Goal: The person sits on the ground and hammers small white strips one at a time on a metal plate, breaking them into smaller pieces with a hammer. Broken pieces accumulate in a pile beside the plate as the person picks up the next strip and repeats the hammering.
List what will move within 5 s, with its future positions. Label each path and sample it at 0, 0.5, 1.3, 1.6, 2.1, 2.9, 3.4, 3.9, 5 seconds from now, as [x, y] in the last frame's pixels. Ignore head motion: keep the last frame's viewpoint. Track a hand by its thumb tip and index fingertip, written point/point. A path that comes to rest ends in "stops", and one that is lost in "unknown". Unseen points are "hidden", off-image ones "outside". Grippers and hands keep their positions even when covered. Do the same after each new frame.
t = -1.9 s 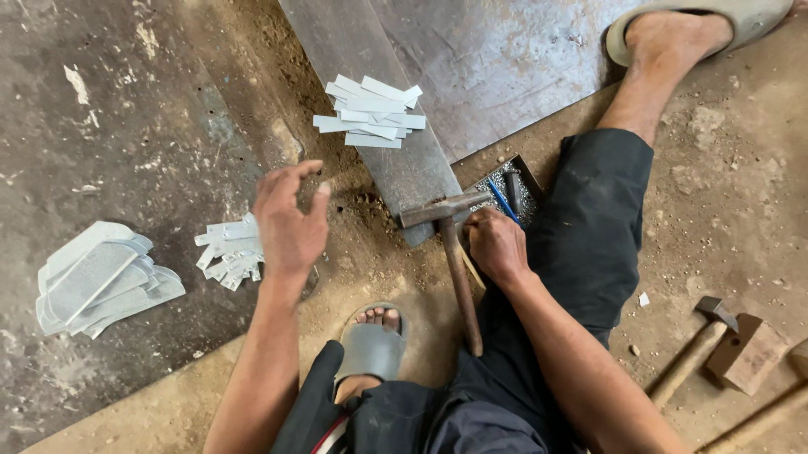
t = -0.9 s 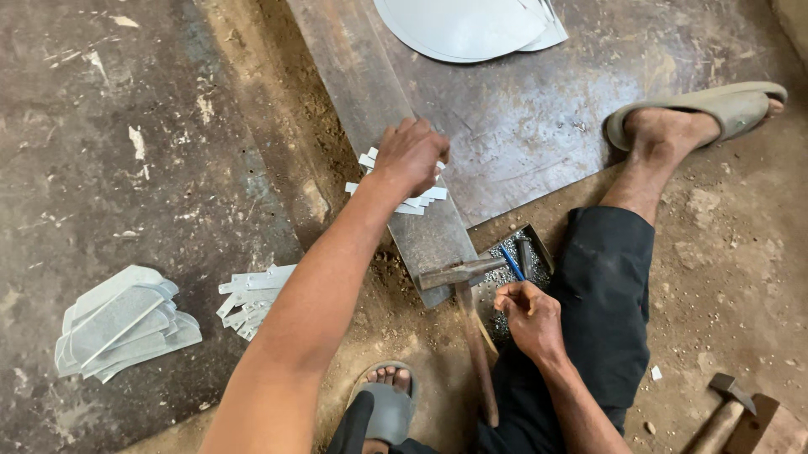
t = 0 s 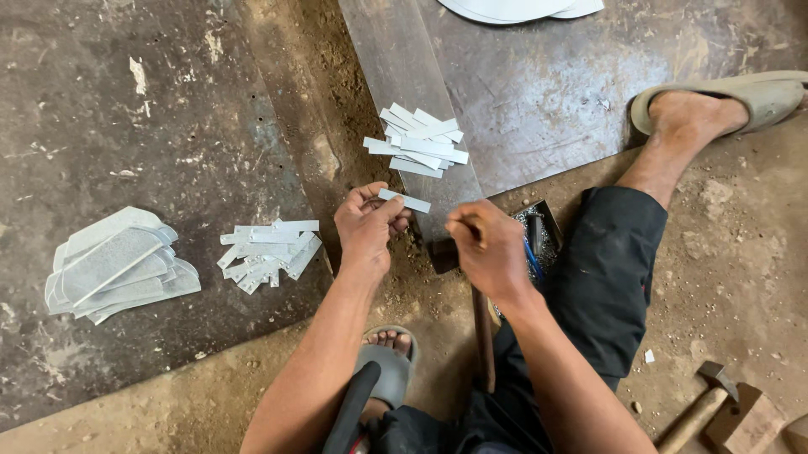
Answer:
wooden-handled metal hammer: [481, 300] [481, 300] [491, 258] [482, 254] [492, 251] [482, 277] stops
small white metal strip: [404, 201] [415, 205] [415, 201] [416, 201] [414, 200] [382, 200] hidden hidden hidden
left hand: [399, 198]/[386, 187] [408, 203]/[395, 194] [410, 202]/[394, 192] [412, 200]/[396, 192] [414, 198]/[398, 191] [384, 197]/[373, 175] [292, 227]/[273, 192] [386, 161]/[384, 140] [449, 99]/[443, 81]
right hand: [455, 221]/[456, 215] [494, 245]/[511, 242] [501, 283]/[499, 306] [495, 282]/[494, 296] [506, 284]/[487, 306] [494, 294]/[488, 323] [497, 250]/[494, 249] [504, 245]/[503, 246] [514, 255]/[514, 250]

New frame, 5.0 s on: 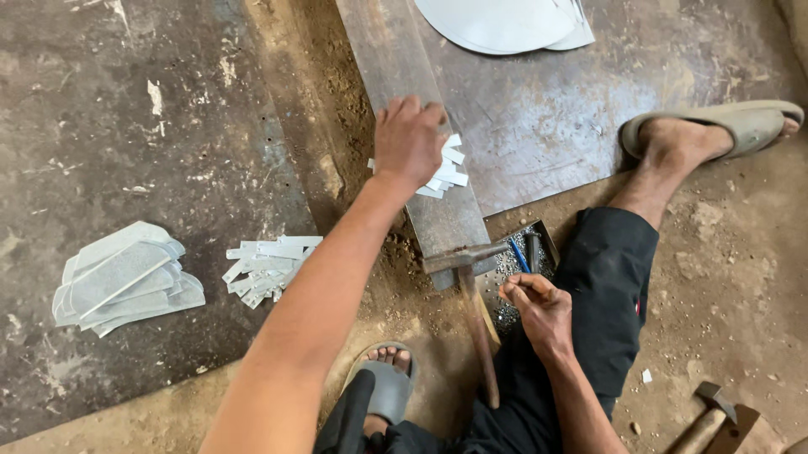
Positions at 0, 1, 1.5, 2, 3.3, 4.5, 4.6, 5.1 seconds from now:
wooden-handled metal hammer: [476, 309] [476, 309] [476, 309] [491, 298] [500, 271] [471, 311] stops
left hand: [447, 136]/[441, 120] [391, 214]/[386, 215] [402, 219]/[396, 221] [407, 218]/[401, 220] [407, 219]/[397, 224] [289, 257]/[269, 219] [314, 244]/[301, 210] [447, 156]/[452, 143]
right hand: [508, 283]/[508, 278] [441, 235]/[437, 232] [477, 298]/[497, 295] [499, 324]/[493, 352] [513, 314]/[495, 333] [491, 266]/[490, 259] [491, 265]/[489, 259] [496, 268]/[499, 268]

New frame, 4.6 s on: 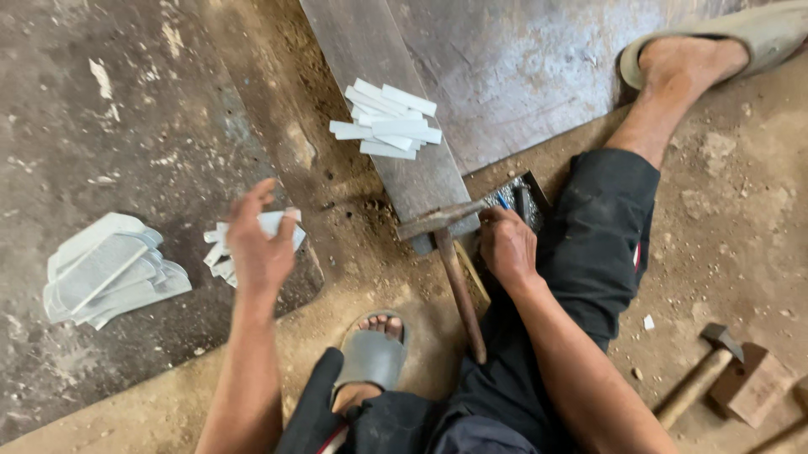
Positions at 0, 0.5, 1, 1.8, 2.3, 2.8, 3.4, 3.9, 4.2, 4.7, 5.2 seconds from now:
wooden-handled metal hammer: [454, 269] [454, 269] [454, 269] [454, 269] [459, 266] [469, 238] [466, 235] [469, 232] [471, 246] [453, 272] [453, 272]
small white metal strip: [409, 100] hidden hidden [375, 178] [389, 182] [386, 183] [388, 182] [388, 182] [388, 182] [331, 190] hidden
left hand: [292, 215]/[272, 182] [421, 106]/[426, 90] [415, 87]/[421, 73] [367, 176]/[361, 179] [382, 179]/[374, 181] [383, 178]/[373, 181] [384, 178]/[374, 182] [385, 177]/[374, 182] [383, 178]/[373, 183] [333, 188]/[324, 182] [331, 148]/[330, 130]
right hand: [482, 220]/[479, 214] [487, 223]/[490, 223] [501, 236]/[497, 239] [411, 186]/[408, 188] [452, 291]/[471, 280] [484, 268]/[483, 298] [478, 262]/[479, 291] [492, 263]/[470, 289] [465, 277]/[472, 291] [482, 265]/[485, 266] [492, 251]/[494, 252]

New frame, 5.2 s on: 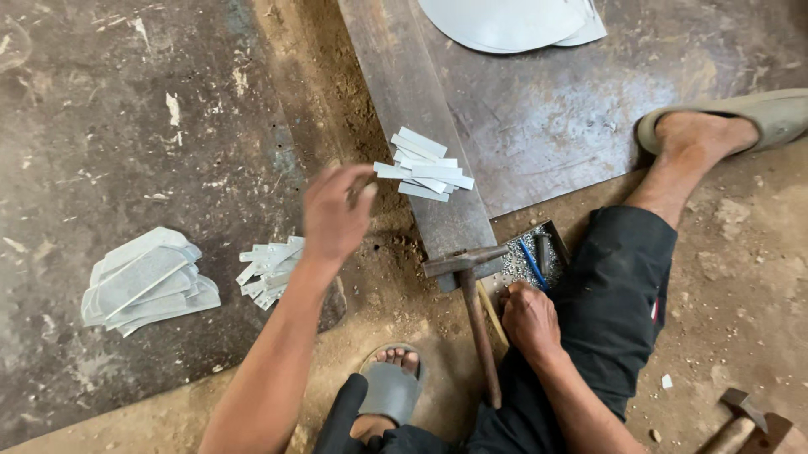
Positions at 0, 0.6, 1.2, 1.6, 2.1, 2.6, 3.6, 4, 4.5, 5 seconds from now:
wooden-handled metal hammer: [475, 310] [475, 310] [475, 310] [475, 310] [487, 306] [482, 274] [514, 296] [500, 297] [479, 312] [479, 312]
small white metal strip: [423, 141] [417, 180] [411, 216] [416, 218] [422, 221] [421, 221] [421, 222] [420, 222] [304, 245] hidden
left hand: [370, 189]/[371, 173] [426, 153]/[441, 137] [404, 210]/[396, 216] [407, 215]/[399, 221] [415, 216]/[406, 219] [417, 217]/[406, 222] [417, 216]/[405, 226] [415, 219]/[404, 226] [298, 255]/[299, 231] [420, 156]/[424, 139]
right hand: [510, 297]/[511, 298] [520, 300]/[519, 302] [465, 246]/[470, 240] [455, 239]/[458, 224] [485, 338]/[496, 353] [497, 305]/[505, 328] [525, 334]/[508, 336] [510, 320]/[505, 356] [511, 301]/[511, 294] [514, 304]/[515, 308]

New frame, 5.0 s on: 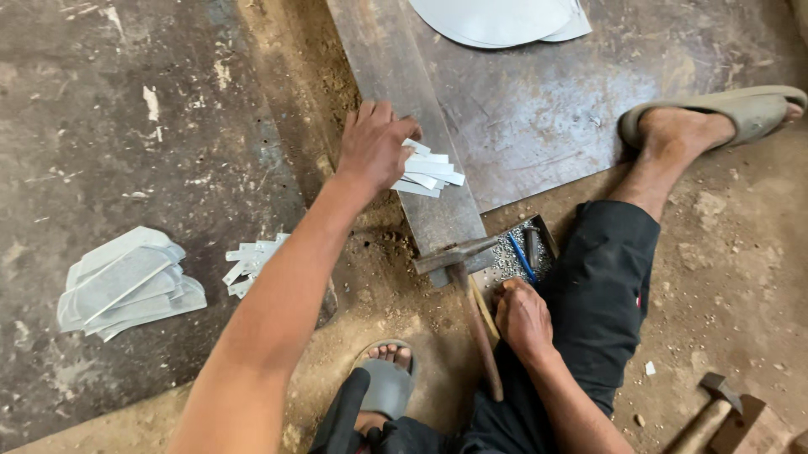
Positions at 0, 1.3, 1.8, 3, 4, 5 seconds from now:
wooden-handled metal hammer: [471, 305] [471, 305] [471, 305] [490, 272] [496, 274] [475, 313]
left hand: [410, 152]/[414, 135] [395, 210]/[389, 211] [394, 207]/[387, 212] [407, 212]/[398, 215] [404, 215]/[395, 221] [295, 241]/[278, 211]
right hand: [503, 298]/[504, 301] [518, 287]/[519, 285] [446, 231]/[444, 226] [499, 302]/[495, 322] [515, 314]/[492, 334] [498, 299]/[499, 299]

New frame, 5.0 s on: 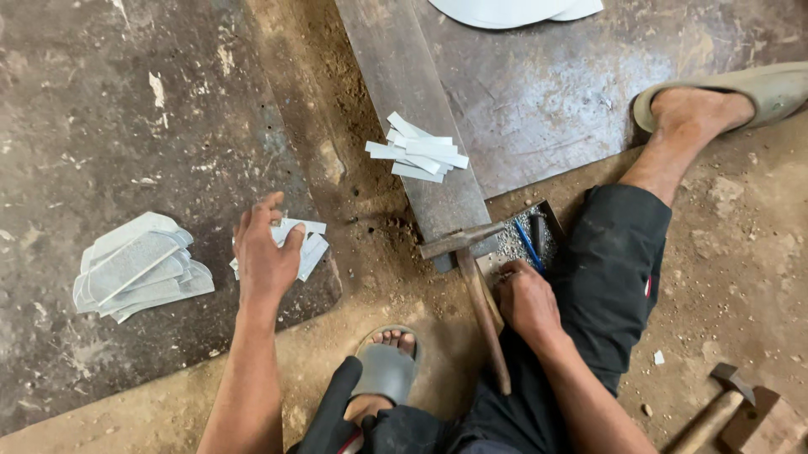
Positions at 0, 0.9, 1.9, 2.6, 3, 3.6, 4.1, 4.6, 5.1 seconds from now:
wooden-handled metal hammer: [478, 293] [478, 293] [478, 293] [492, 290] [486, 256] [498, 259] [493, 258] [503, 269] [474, 288]
small white metal strip: hidden [401, 156] [400, 200] [415, 202] [417, 202] [417, 201] [418, 202] [418, 202] hidden
left hand: [300, 226]/[283, 196] [400, 174]/[395, 153] [391, 193]/[386, 198] [406, 196]/[402, 201] [411, 196]/[406, 199] [411, 195]/[402, 201] [412, 193]/[402, 201] [412, 196]/[399, 204] [292, 229]/[287, 205]
right hand: [504, 285]/[505, 286] [514, 268]/[517, 276] [444, 211]/[436, 211] [493, 315]/[495, 334] [499, 281]/[493, 295] [506, 283]/[503, 319] [512, 274]/[492, 306] [515, 279]/[505, 319] [512, 265]/[511, 260]

